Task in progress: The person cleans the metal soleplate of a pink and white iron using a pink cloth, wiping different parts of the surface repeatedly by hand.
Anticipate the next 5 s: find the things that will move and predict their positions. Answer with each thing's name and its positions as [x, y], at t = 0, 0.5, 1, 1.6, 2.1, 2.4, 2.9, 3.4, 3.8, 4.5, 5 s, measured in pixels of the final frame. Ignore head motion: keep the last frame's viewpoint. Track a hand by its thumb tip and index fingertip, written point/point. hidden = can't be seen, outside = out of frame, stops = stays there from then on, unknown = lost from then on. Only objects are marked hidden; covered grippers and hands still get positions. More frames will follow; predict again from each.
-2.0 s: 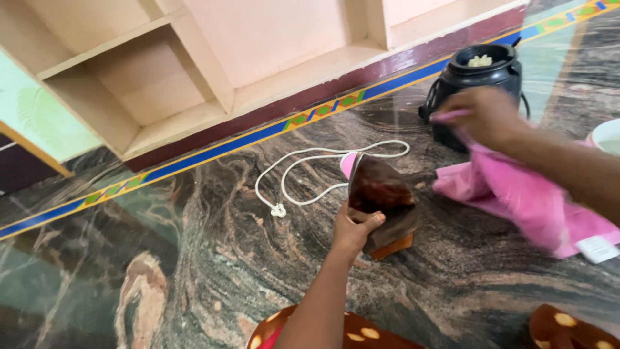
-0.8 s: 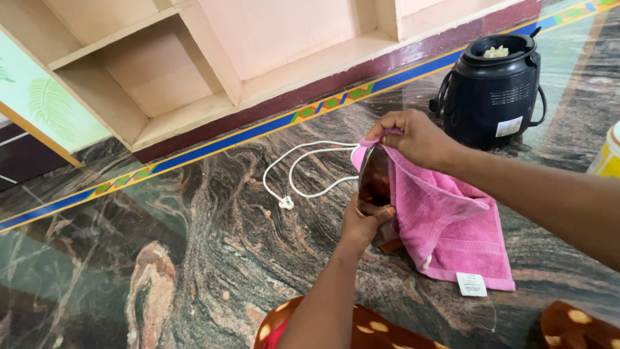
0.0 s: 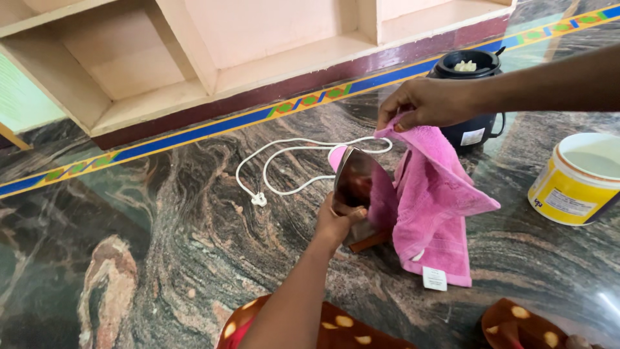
pink cloth towel: [434, 199] [417, 214] [419, 225] [422, 218] [431, 224] [428, 219] [429, 215] [431, 226] [426, 235] [429, 230] [423, 226]
right hand: [395, 133]/[379, 132] [365, 142]/[353, 140] [392, 159]/[382, 154] [389, 156]/[379, 151] [398, 173]/[387, 167] [383, 155]/[374, 149] [384, 157]/[374, 149] [396, 171]/[395, 173] [403, 192]/[397, 189] [401, 177]/[391, 173] [384, 156]/[372, 156]

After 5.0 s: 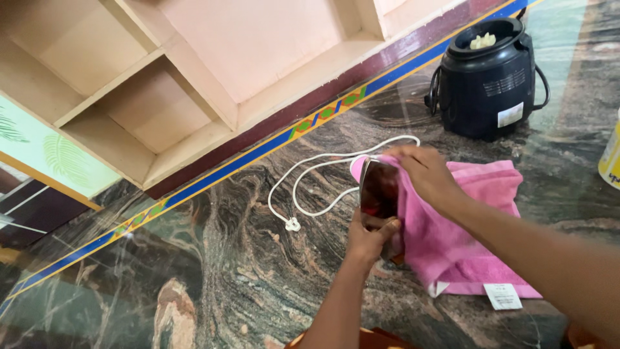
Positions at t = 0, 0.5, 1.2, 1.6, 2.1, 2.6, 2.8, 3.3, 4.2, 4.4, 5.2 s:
pink and white iron: [381, 204] [408, 211] [402, 210] [405, 207] [401, 210] [393, 217] [389, 206] [389, 206] [385, 206] [383, 205] [395, 199]
pink cloth towel: [461, 229] [546, 225] [521, 208] [532, 196] [528, 193] [503, 209] [505, 208] [494, 203] [498, 204] [489, 201] [491, 213]
left hand: [400, 220]/[376, 204] [404, 170]/[382, 155] [392, 170]/[380, 160] [396, 167]/[381, 157] [387, 166]/[376, 159] [370, 156]/[363, 150] [364, 154]/[355, 150] [359, 153]/[357, 151] [358, 150]/[368, 155] [358, 153]/[383, 162] [357, 149]/[355, 153]
right hand: [400, 158]/[387, 160] [498, 202]/[502, 202] [450, 220]/[436, 217] [437, 186]/[425, 183] [413, 168]/[407, 163] [401, 196]/[396, 198] [397, 204]/[397, 208] [404, 171]/[395, 171] [391, 184]/[386, 182] [385, 170]/[383, 162] [423, 217]/[418, 209]

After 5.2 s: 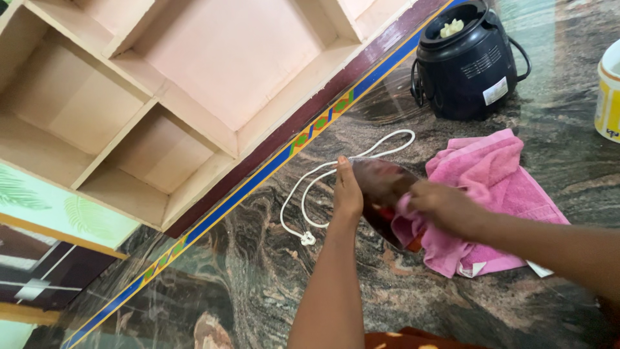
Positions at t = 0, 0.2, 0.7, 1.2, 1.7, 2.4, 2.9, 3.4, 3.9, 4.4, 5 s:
pink cloth towel: [481, 199] [488, 210] [460, 201] [473, 208] [460, 205] [468, 196] [453, 206] [446, 204] [446, 206] [450, 197] [496, 179]
left hand: [339, 158]/[341, 161] [342, 159]/[344, 157] [380, 173]/[353, 159] stops
right hand: [416, 213]/[411, 206] [458, 153]/[450, 143] [366, 158]/[355, 156] [403, 160]/[393, 159] [377, 153]/[366, 153] [380, 133]/[372, 133] [381, 156]/[368, 156] [378, 148]/[367, 144] [366, 141]/[357, 140] [394, 129]/[387, 131] [412, 173]/[404, 175]

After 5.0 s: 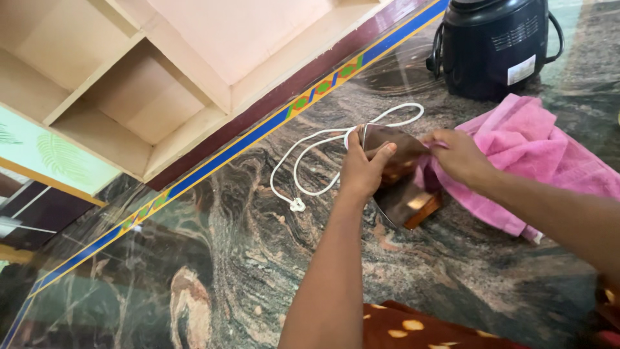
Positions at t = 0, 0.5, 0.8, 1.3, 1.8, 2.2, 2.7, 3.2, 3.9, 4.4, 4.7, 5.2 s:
pink and white iron: [399, 175] [406, 176] [398, 182] [397, 184] [392, 179] [373, 180] [359, 179] [361, 172] [360, 168] stops
pink cloth towel: [518, 163] [498, 168] [491, 181] [477, 179] [491, 174] [493, 172] [496, 171] [501, 174] [503, 172] [501, 167] [501, 170] [498, 175]
left hand: [394, 147]/[361, 128] [397, 144]/[366, 124] [397, 135]/[383, 116] [389, 140]/[379, 128] [376, 138]/[365, 129] [344, 148]/[334, 142] [326, 154]/[315, 149] [329, 148]/[316, 143] [327, 145]/[313, 145] stops
right hand: [427, 150]/[418, 151] [413, 108]/[402, 110] [432, 146]/[423, 148] [412, 129]/[402, 127] [428, 153]/[418, 154] [413, 162]/[407, 164] [415, 177]/[409, 164] [413, 211]/[404, 210] [411, 184]/[401, 190] [406, 186]/[398, 183] [404, 169]/[396, 180] [426, 168]/[419, 163]

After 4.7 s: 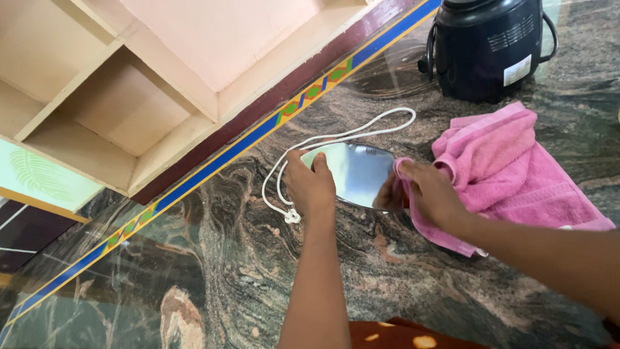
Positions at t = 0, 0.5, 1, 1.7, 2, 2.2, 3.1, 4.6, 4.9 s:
pink and white iron: [356, 174] [357, 176] [354, 176] [375, 167] [366, 167] [367, 169] [370, 162] [387, 202] [403, 205]
pink cloth towel: [504, 174] [499, 178] [511, 181] [512, 181] [522, 174] [525, 173] [518, 171] [518, 175] [517, 177]
left hand: [319, 157]/[304, 158] [317, 156]/[303, 158] [311, 165]/[297, 167] [336, 130]/[323, 137] [317, 135]/[303, 146] [317, 135]/[303, 147] [359, 148]/[313, 131] [369, 185]/[369, 186] [389, 183]/[383, 188]
right hand: [402, 176]/[393, 187] [424, 174]/[416, 169] [408, 186]/[403, 188] [422, 211]/[425, 184] [434, 200]/[433, 194] [418, 172]/[414, 157] [394, 162]/[397, 155] [416, 185]/[417, 192] [432, 195]/[435, 197]

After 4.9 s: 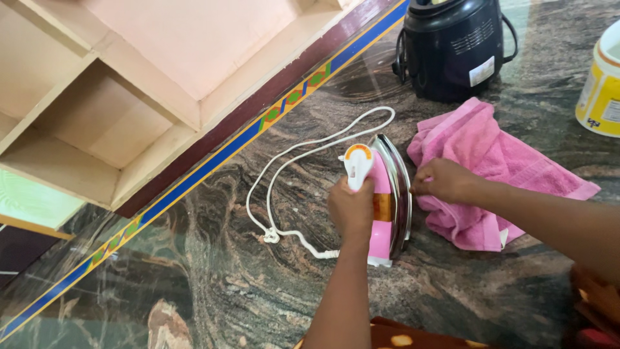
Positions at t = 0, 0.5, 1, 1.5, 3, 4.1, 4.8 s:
pink and white iron: [380, 202] [376, 210] [378, 212] [378, 216] [392, 251] stops
pink cloth towel: [489, 170] [516, 158] [511, 158] [504, 168] [448, 71] [445, 165] [411, 145]
left hand: [369, 182]/[364, 186] [363, 187]/[357, 189] [368, 188]/[361, 186] [372, 188]/[364, 188] [410, 137]/[366, 114] [362, 133]/[380, 124] [313, 183]/[337, 163]
right hand: [413, 191]/[416, 193] [461, 186]/[460, 183] [444, 192]/[452, 191] [453, 151]/[476, 123] [416, 24]/[409, 37] [427, 101]/[415, 106] [396, 9]/[381, 29]

